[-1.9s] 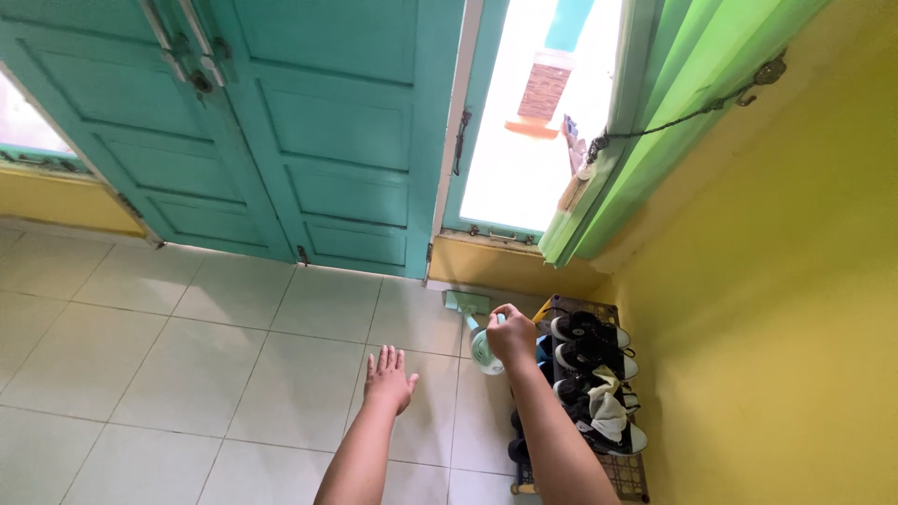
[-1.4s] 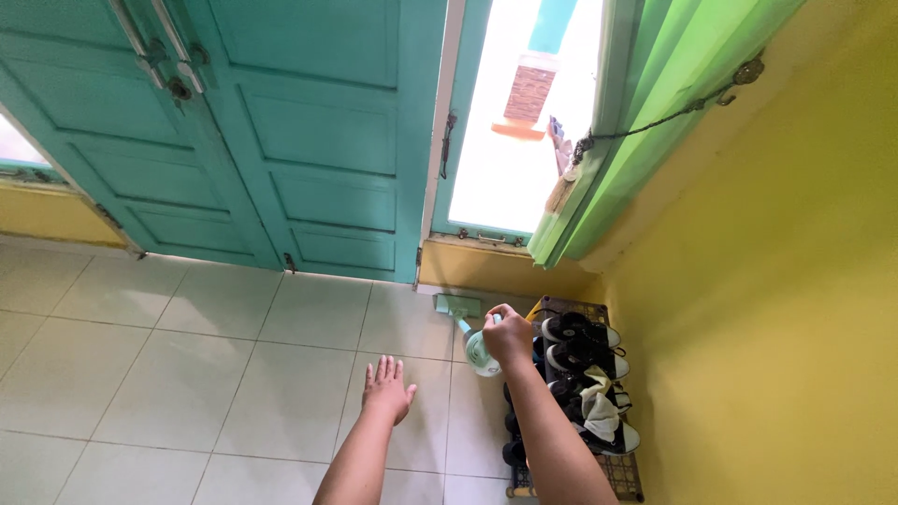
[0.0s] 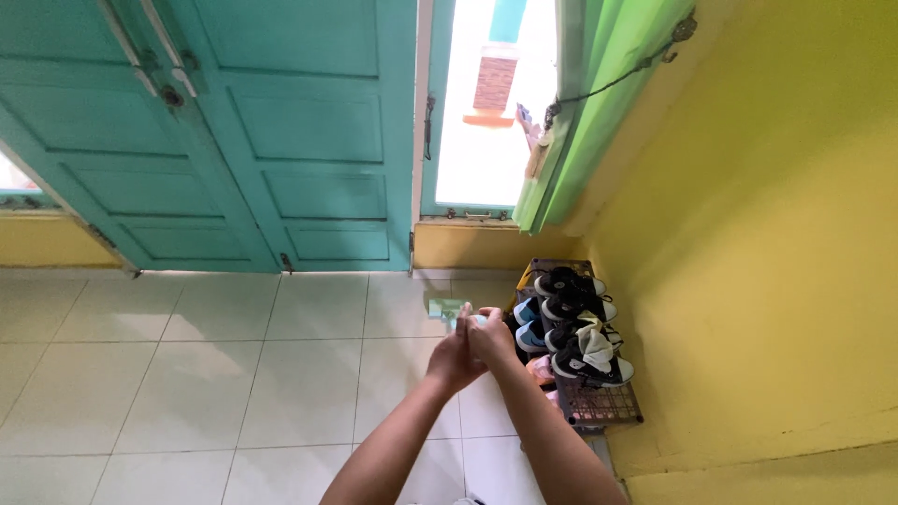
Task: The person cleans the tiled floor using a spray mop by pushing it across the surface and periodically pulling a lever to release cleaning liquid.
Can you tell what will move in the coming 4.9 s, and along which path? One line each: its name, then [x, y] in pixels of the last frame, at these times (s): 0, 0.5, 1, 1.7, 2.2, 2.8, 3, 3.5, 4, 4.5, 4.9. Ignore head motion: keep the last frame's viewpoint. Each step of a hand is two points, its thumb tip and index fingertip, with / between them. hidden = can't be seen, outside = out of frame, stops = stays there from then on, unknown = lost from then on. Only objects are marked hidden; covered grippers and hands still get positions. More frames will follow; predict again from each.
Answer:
mint green spray mop: [460, 321] [468, 305] [480, 305] [493, 326] [483, 338] [482, 413] [480, 428] [479, 407] [456, 375] [435, 357] [433, 360]
left hand: [496, 360]/[459, 304] [488, 316]/[460, 290] [484, 315]/[476, 297] [501, 334]/[489, 326] [488, 352]/[478, 347] [475, 420]/[465, 412] [466, 434]/[454, 424] [477, 410]/[465, 403] [465, 391]/[457, 388] [446, 378]/[438, 373] [449, 384]/[440, 376]
right hand: [471, 317]/[486, 312] [518, 309]/[518, 314] [550, 361]/[552, 366] [574, 371]/[578, 363] [570, 368]/[588, 345] [560, 377]/[575, 350] [560, 381]/[573, 354] [560, 385]/[573, 359] [539, 389]/[556, 364] [501, 399]/[523, 376] [514, 417]/[540, 394]

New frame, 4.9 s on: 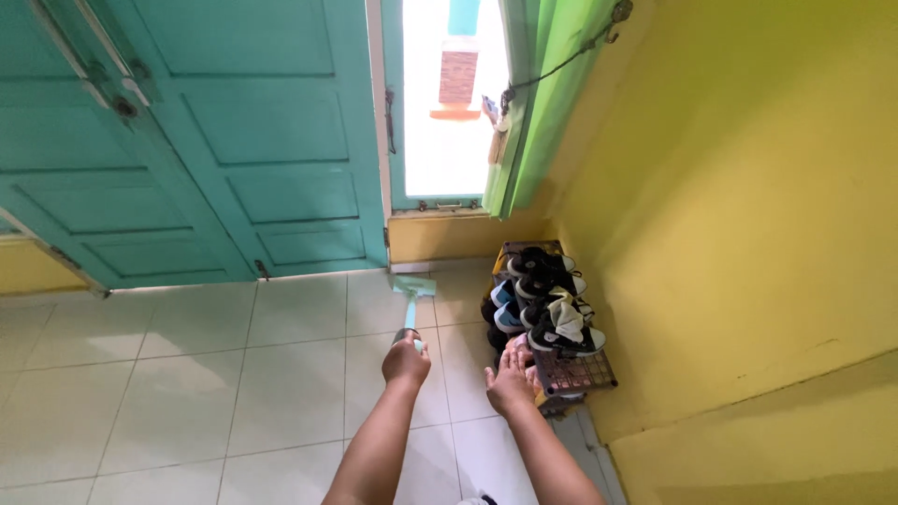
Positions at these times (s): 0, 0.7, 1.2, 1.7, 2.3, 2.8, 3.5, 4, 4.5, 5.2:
mint green spray mop: [408, 325] [416, 392] [447, 454] [442, 425] [407, 360] [398, 338] [444, 392] [462, 423] [454, 417] [454, 374]
left hand: [425, 345]/[417, 340] [421, 410]/[414, 405] [440, 472]/[427, 468] [445, 437]/[435, 434] [417, 377]/[408, 372] [410, 358]/[398, 352] [466, 381]/[461, 396] [491, 409]/[485, 412] [495, 409]/[483, 438] [340, 401]/[314, 374]
right hand: [487, 370]/[509, 349] [501, 394]/[515, 365] [535, 424]/[546, 393] [530, 420]/[541, 390] [499, 389]/[517, 362] [491, 384]/[508, 359] [483, 407]/[483, 395] [483, 434]/[484, 422] [480, 426]/[476, 433] [475, 387]/[480, 381]

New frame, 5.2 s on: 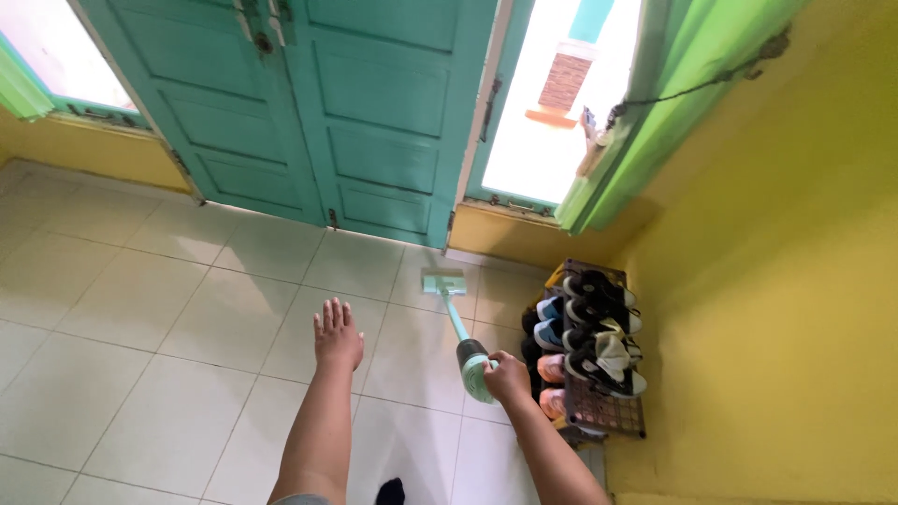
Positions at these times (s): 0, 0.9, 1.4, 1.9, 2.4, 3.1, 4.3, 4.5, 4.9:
mint green spray mop: [467, 344] [447, 328] [417, 327] [429, 295] [434, 273] [431, 277] [398, 241] [389, 232] [379, 224]
left hand: [359, 333]/[344, 303] [339, 287]/[327, 256] [339, 280]/[327, 250] [349, 276]/[332, 250] [360, 273]/[342, 250] [364, 270]/[344, 249] [330, 258]/[308, 242] unknown
right hand: [483, 361]/[489, 359] [468, 339]/[474, 338] [441, 326]/[447, 326] [448, 301]/[450, 300] [451, 281]/[455, 280] [453, 272]/[452, 272] [420, 243]/[419, 242] [411, 236]/[410, 235] [395, 224]/[396, 225]

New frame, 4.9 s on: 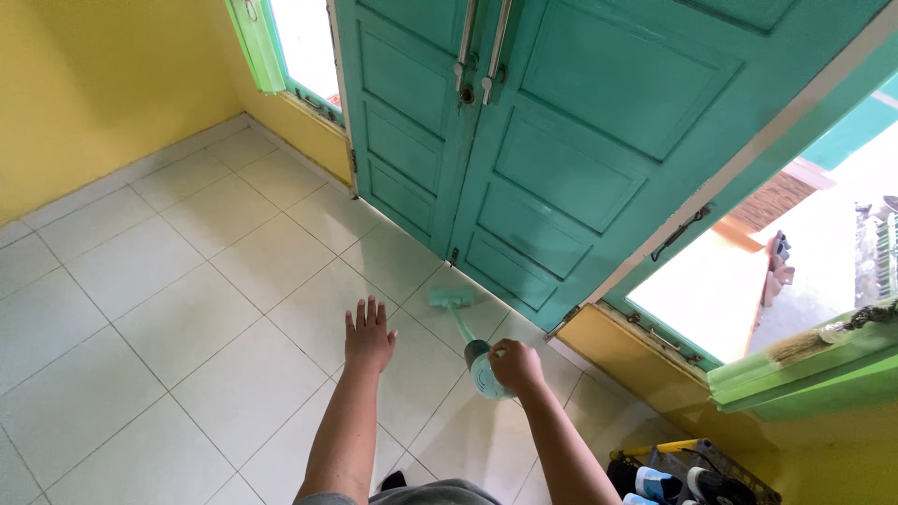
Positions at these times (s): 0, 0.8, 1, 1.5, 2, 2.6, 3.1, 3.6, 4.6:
mint green spray mop: [473, 344] [443, 330] [444, 324] [451, 320] [461, 310] [459, 297] [449, 280] [435, 250] [450, 217]
left hand: [393, 330]/[381, 302] [375, 325]/[361, 298] unknown
right hand: [491, 354]/[491, 352] [460, 342]/[461, 340] [463, 336]/[461, 335] [470, 320]/[469, 320] [483, 306]/[481, 305] [480, 295]/[480, 294] [468, 273]/[467, 272] [449, 247]/[450, 247] [465, 217]/[464, 215]

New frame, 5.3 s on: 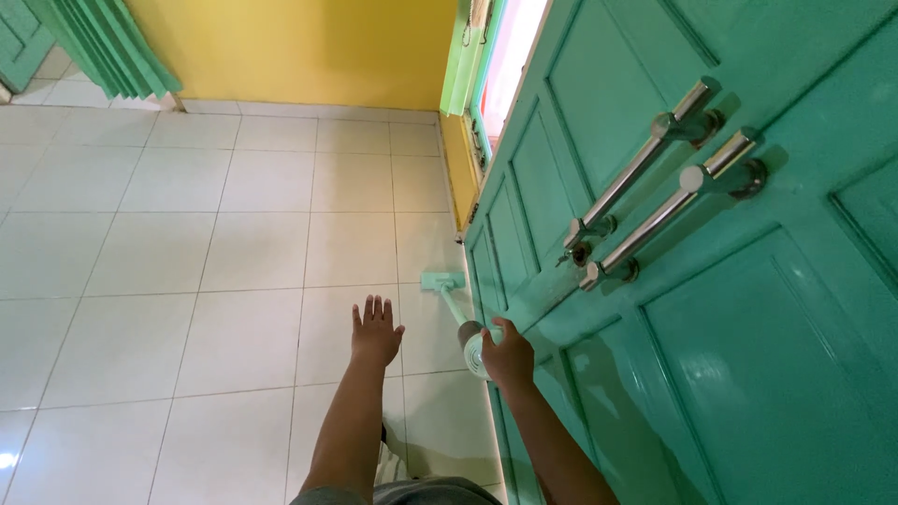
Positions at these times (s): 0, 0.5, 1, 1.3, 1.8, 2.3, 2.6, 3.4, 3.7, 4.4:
mint green spray mop: [467, 327] [461, 282] [453, 248] [454, 242] [448, 226] [459, 214] [459, 211] [455, 185] [449, 166] [433, 134]
left hand: [401, 326]/[387, 299] [397, 288]/[385, 263] [376, 256]/[364, 234] unknown
right hand: [484, 329]/[494, 319] [476, 291]/[481, 292] [471, 250]/[477, 250] [469, 245]/[475, 246] [460, 224]/[466, 227] [473, 211]/[478, 214] [470, 213]/[474, 217] [466, 181]/[471, 187] [462, 161]/[467, 166] [443, 132]/[448, 136]

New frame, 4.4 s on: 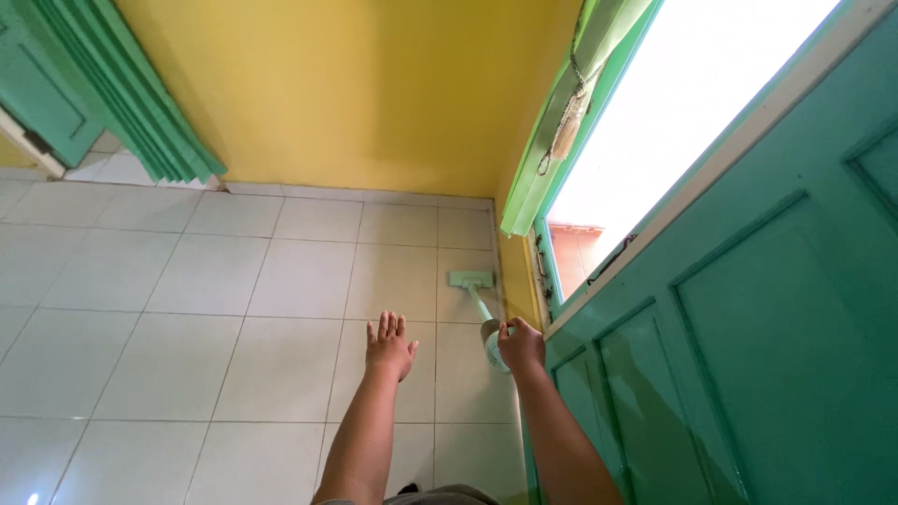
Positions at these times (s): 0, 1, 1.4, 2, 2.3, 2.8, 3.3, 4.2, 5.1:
mint green spray mop: [488, 323] [491, 258] [499, 236] [488, 204] [482, 190] [475, 184] [467, 188] [475, 195] [483, 188]
right hand: [502, 324]/[509, 324] [504, 265]/[508, 266] [509, 243]/[513, 245] [495, 213]/[498, 216] [488, 201]/[491, 204] [480, 193]/[482, 196] [474, 196]/[476, 199] [488, 198]/[492, 203] [495, 190]/[499, 194]

